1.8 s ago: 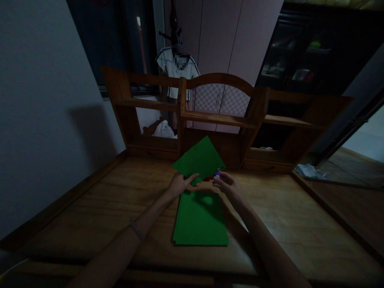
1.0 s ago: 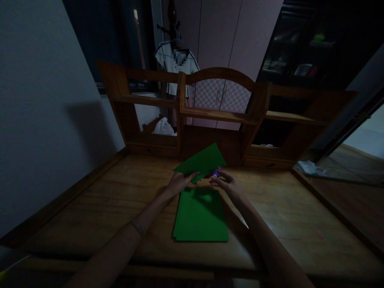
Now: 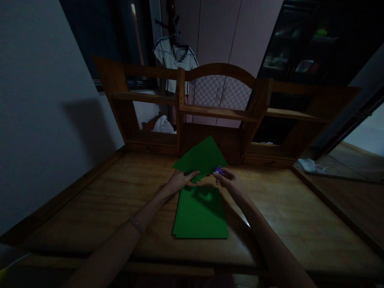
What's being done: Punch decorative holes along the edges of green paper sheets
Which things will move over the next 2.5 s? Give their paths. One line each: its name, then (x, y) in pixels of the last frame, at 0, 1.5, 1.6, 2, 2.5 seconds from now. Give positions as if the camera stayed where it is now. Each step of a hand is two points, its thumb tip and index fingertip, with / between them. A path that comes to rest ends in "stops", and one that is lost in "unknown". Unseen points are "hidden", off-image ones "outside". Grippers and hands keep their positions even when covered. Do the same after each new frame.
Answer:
left hand: (197, 175)/(197, 171) (200, 178)/(202, 176) (200, 179)/(202, 177) (201, 178)/(202, 177) (204, 178)/(204, 173)

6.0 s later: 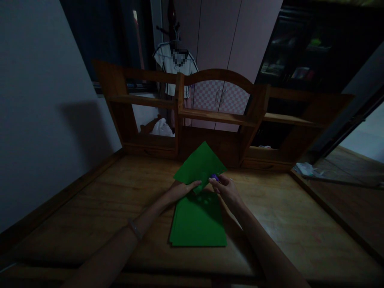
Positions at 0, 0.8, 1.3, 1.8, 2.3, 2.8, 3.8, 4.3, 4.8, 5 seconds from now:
green paper sheet with punched edge: (200, 166) (198, 165) (196, 163) (184, 157) (185, 158) (186, 158) (186, 158) (202, 173) stops
purple craft punch: (214, 178) (209, 183) (210, 183) (220, 178) (221, 180) (212, 186) (222, 178) (218, 191) (220, 189) (221, 188)
right hand: (212, 180)/(213, 180) (208, 185)/(208, 186) (209, 184)/(207, 184) (224, 172)/(211, 179) (223, 174)/(214, 181) (208, 191)/(210, 188) (225, 171)/(219, 180) (217, 181)/(215, 189) unknown

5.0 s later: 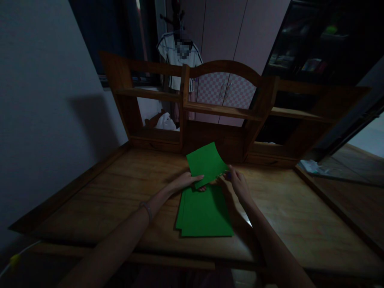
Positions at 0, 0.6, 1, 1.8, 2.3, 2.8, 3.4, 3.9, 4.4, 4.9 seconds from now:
green paper sheet with punched edge: (206, 165) (207, 165) (207, 165) (187, 151) stops
left hand: (204, 177)/(206, 182) (204, 177)/(206, 182) (204, 176)/(206, 183) (192, 162)/(195, 165) (191, 161)/(192, 163) stops
right hand: (230, 168)/(225, 175) (231, 169)/(226, 178) (232, 167)/(227, 176) (226, 179)/(226, 188) (223, 181)/(224, 189) unknown

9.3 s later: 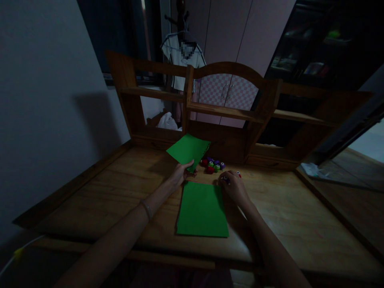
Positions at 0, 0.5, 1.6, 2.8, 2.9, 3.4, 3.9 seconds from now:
green paper sheet with punched edge: (189, 150) (194, 151) (207, 158) (207, 159) (207, 158) (210, 160) (212, 158)
left hand: (195, 162)/(195, 162) (198, 164)/(198, 170) (204, 171)/(199, 178) (203, 170)/(198, 176) (203, 170)/(196, 177) (206, 171)/(199, 179) (205, 169)/(201, 178)
right hand: (225, 181)/(221, 179) (224, 177)/(222, 176) (222, 173)/(221, 173) (224, 171)/(221, 176) (224, 172)/(221, 177) (218, 175)/(219, 182) (222, 172)/(219, 177)

